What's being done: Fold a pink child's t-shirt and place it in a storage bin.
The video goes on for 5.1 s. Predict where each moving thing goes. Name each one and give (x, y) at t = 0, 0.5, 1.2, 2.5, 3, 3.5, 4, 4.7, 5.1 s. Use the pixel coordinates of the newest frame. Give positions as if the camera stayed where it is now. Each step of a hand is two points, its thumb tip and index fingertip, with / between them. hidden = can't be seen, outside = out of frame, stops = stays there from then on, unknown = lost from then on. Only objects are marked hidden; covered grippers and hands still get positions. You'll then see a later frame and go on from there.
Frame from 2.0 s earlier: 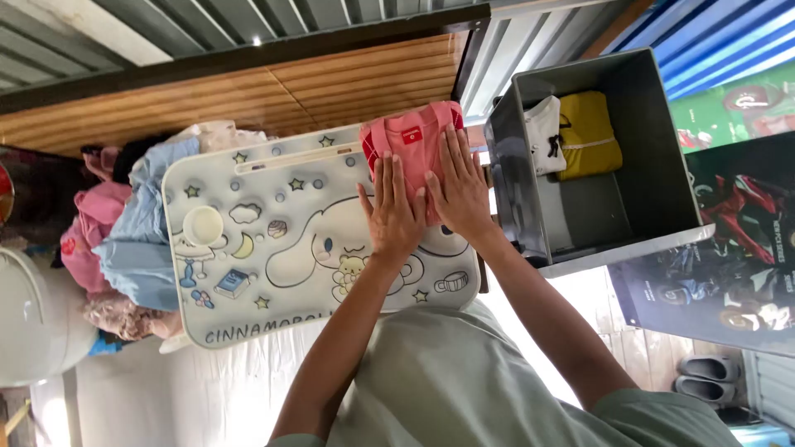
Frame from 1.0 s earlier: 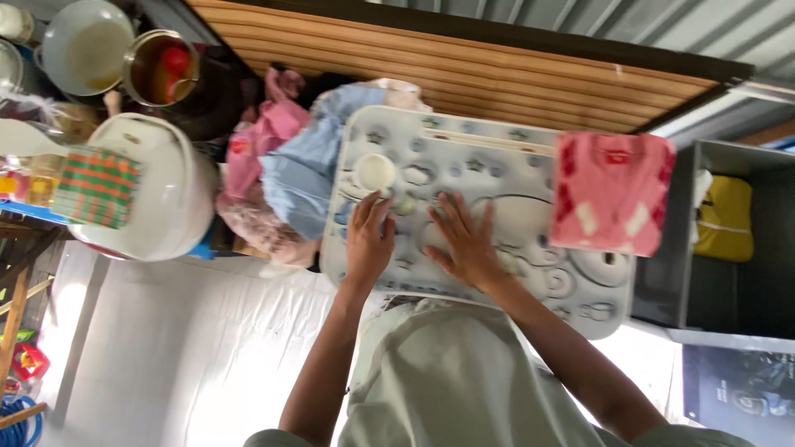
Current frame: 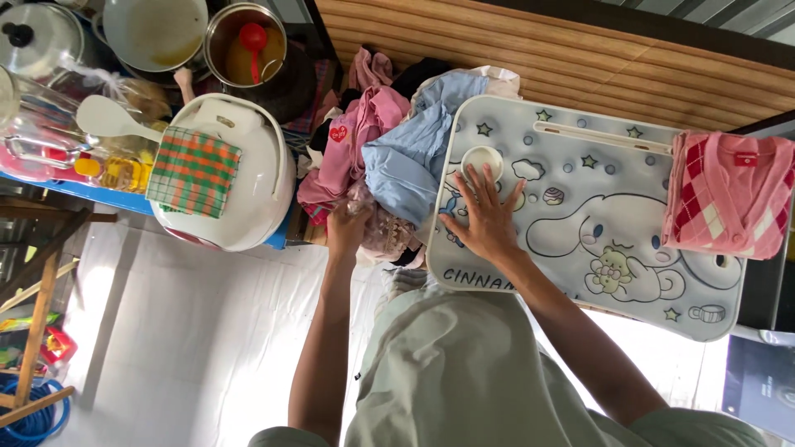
pink child's t-shirt with cartoon print: (349, 147) (348, 150) (356, 138) (396, 106) (448, 171) (467, 197) (546, 223) (586, 235) (559, 229)
left hand: (369, 211)/(363, 201) (374, 197)/(374, 208) (346, 172)/(321, 152) (322, 94)/(331, 68) (392, 221)/(406, 142) (427, 194)/(459, 188) (486, 171)/(511, 174) (567, 275)/(553, 207) (529, 235)/(534, 218)
right hand: (442, 218)/(458, 173) (445, 222)/(456, 181) (429, 222)/(440, 183) (371, 196)/(431, 163) (428, 222)/(463, 201) (497, 254)/(549, 218) (636, 279)/(651, 258) (664, 299)/(671, 282) (586, 294)/(597, 276)

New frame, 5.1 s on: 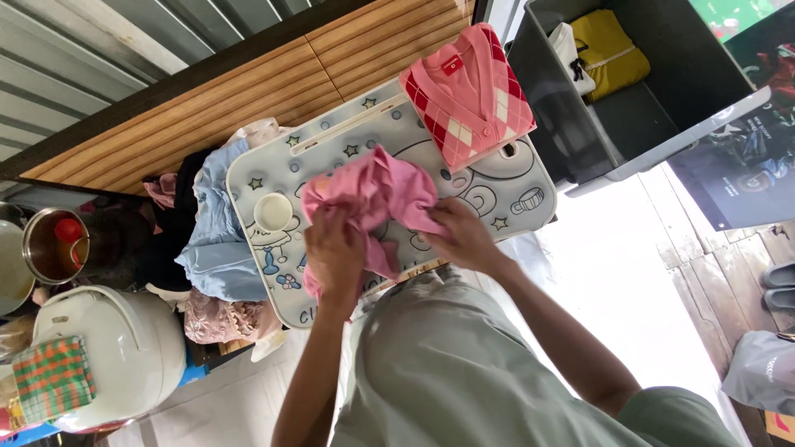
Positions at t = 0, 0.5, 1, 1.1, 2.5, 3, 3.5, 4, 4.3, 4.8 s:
folded pink argyle cardigan: (468, 97) (468, 97) (468, 97) (468, 97) (517, 136) (567, 139) (647, 92) (574, 46) (554, 62) (552, 78)
pink child's t-shirt with cartoon print: (369, 205) (358, 189) (343, 189) (343, 188) (386, 206) stops
left hand: (352, 226)/(347, 210) (371, 240)/(352, 200) (368, 224)/(342, 195) (373, 228)/(355, 201) (486, 161)/(472, 166) (541, 177)/(514, 141) (603, 142)/(579, 105) (546, 79)/(528, 73) (533, 92)/(506, 81) (561, 115)/(548, 102)
right hand: (425, 238)/(429, 216) (397, 221)/(380, 212) (459, 237)/(444, 230) (468, 237)/(455, 231) (561, 153)/(534, 127) (603, 140)/(566, 135) (673, 87)/(651, 70) (592, 45)/(583, 23) (569, 69)/(555, 46) (559, 93)/(560, 69)

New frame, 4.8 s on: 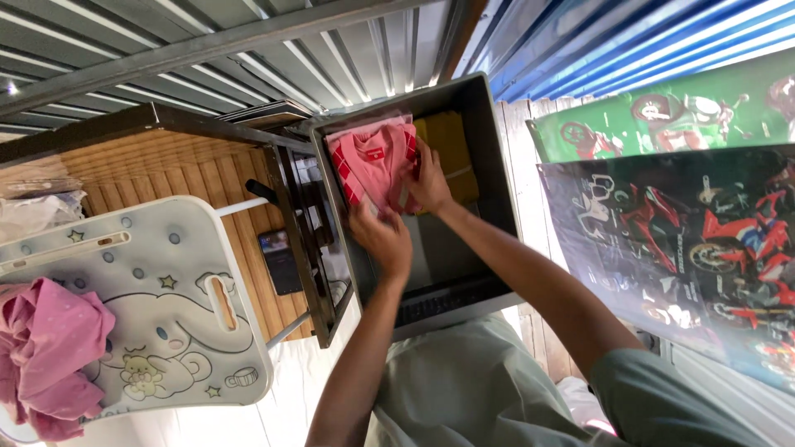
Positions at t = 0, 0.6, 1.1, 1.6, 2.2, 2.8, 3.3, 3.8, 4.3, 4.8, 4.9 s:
folded pink argyle cardigan: (376, 168) (381, 178) (378, 182) (376, 178) (375, 174) (387, 195) stops
pink child's t-shirt with cartoon print: (47, 351) (47, 351) (47, 351) (47, 351) (47, 351) (47, 351) (47, 351) (47, 351) (111, 297) (162, 278) (162, 276)
left hand: (385, 208)/(362, 197) (386, 210)/(390, 207) (388, 220)/(393, 216) (415, 180)/(405, 155) (413, 175)/(404, 146) (407, 215)/(390, 184) (280, 279)/(251, 256) (173, 323)/(120, 313) (167, 316)/(145, 306) (209, 310)/(188, 288) (211, 311)/(190, 289)
right hand: (404, 173)/(412, 144) (392, 195)/(377, 173) (389, 192)/(379, 171) (422, 173)/(421, 147) (422, 178)/(422, 150) (444, 194)/(444, 163) (448, 225)/(456, 195) (296, 288)/(287, 260) (246, 319)/(232, 299) (254, 304)/(242, 282) (251, 306)/(239, 283)

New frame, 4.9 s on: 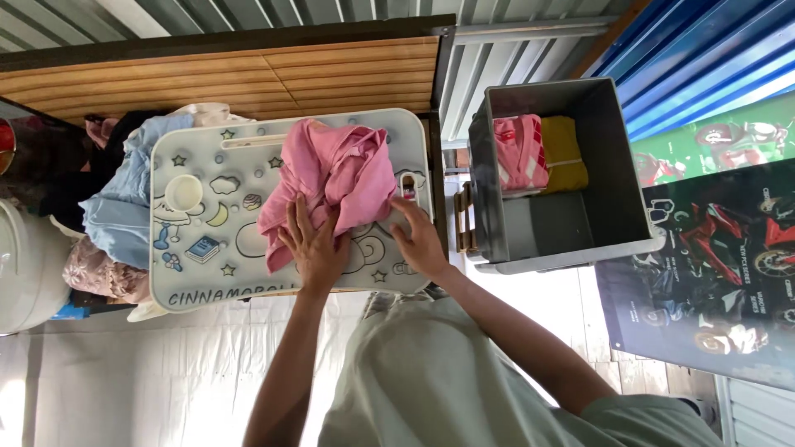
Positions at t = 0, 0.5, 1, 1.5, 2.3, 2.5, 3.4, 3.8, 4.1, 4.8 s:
pink child's t-shirt with cartoon print: (330, 184) (338, 184) (297, 188) (299, 215) (280, 202) (280, 201) (280, 200) (278, 201) (279, 203) (286, 204)
left hand: (347, 234)/(337, 208) (319, 224)/(299, 191) (246, 237)/(241, 206) (175, 210)/(180, 204) (228, 210)/(217, 182) stops
right hand: (393, 225)/(392, 200) (382, 227)/(394, 195) (378, 205)/(378, 177) (436, 191)/(439, 187) (329, 212)/(340, 187) (327, 213)/(338, 187) (327, 211)/(339, 188) (325, 212)/(337, 188) (327, 211)/(339, 188) (346, 245)/(340, 211)

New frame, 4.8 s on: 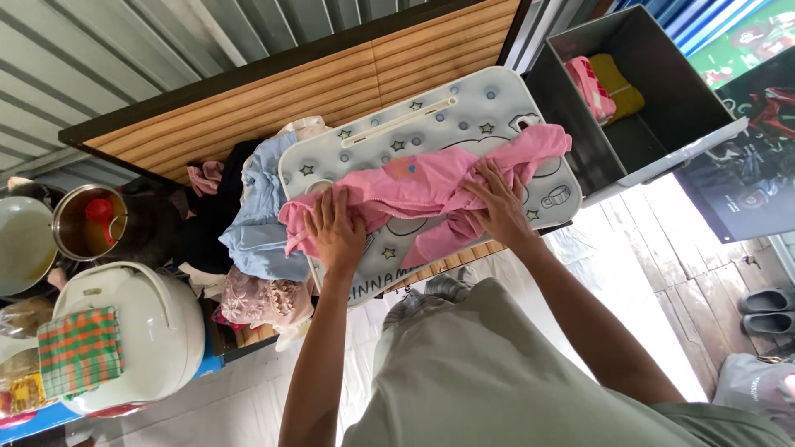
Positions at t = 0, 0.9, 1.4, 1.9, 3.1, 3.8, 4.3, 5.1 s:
pink child's t-shirt with cartoon print: (420, 184) (425, 160) (428, 163) (425, 163) (401, 108) (407, 61) (421, 64) (450, 100)
left hand: (355, 215)/(343, 189) (336, 184)/(319, 160) (328, 220)/(317, 210) (337, 195)/(291, 187) (308, 144)/(289, 121) (310, 78)/(306, 63) (307, 94)/(304, 77) (365, 151)/(350, 152)
right hand: (471, 215)/(465, 181) (488, 120)/(498, 85) (544, 147)/(529, 133) (538, 112)/(536, 115) (474, 94)/(469, 65) (508, 1)/outside outside (574, 60)/(555, 72)

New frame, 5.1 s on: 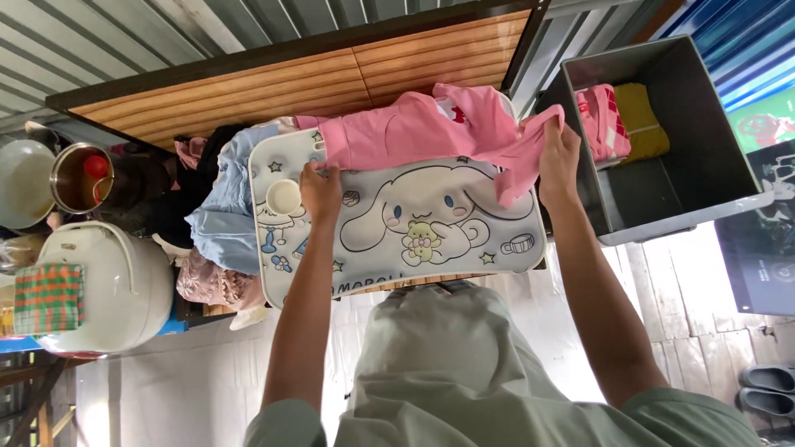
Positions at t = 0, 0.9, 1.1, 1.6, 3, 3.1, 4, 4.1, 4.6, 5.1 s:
pink child's t-shirt with cartoon print: (422, 132) (401, 166) (385, 191) (372, 201) (412, 185) (414, 184) (399, 181) stops
left hand: (337, 165)/(324, 163) (289, 221)/(284, 217) (278, 251)/(277, 246) (277, 283)/(275, 273) (275, 178)/(269, 181) (279, 177)/(272, 181) (305, 206)/(297, 205) (303, 208)/(294, 201) (311, 222)/(304, 206) (328, 227)/(318, 200)
right hand: (551, 116)/(531, 124) (549, 213)/(536, 218) (527, 256)/(514, 261) (491, 295)/(490, 288) (554, 166)/(558, 170) (564, 170)/(570, 176) (526, 172)/(517, 169) (533, 166)/(514, 164) (531, 188)/(536, 170) (446, 175)/(450, 150)

